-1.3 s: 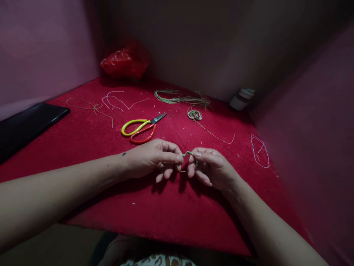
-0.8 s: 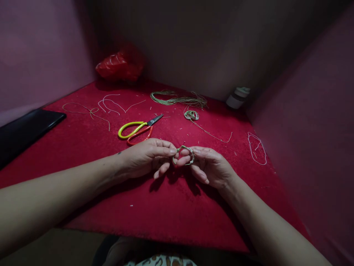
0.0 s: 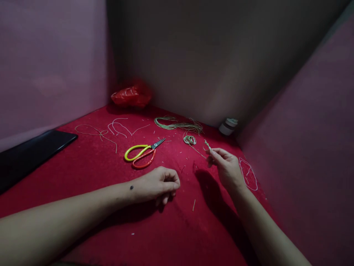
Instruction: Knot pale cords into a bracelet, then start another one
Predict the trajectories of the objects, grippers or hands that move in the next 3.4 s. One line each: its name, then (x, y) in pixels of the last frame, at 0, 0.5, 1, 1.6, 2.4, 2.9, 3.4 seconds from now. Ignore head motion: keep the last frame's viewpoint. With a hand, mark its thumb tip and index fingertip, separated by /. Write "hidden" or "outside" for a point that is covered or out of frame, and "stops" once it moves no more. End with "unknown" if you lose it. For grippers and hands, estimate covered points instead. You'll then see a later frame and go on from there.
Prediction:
knotted pale cord bracelet: (207, 147) (193, 140) (192, 141) (197, 141) stops
left hand: (184, 186)/(178, 190) (178, 188)/(176, 192) (176, 189)/(176, 191) (178, 189)/(177, 191) (164, 126)/(163, 123) (162, 128)/(158, 128) (171, 117)/(167, 117)
right hand: (210, 151)/(207, 152) (196, 141)/(196, 140) (194, 143)/(195, 145) (205, 150)/(202, 150) (198, 163)/(194, 165) stops

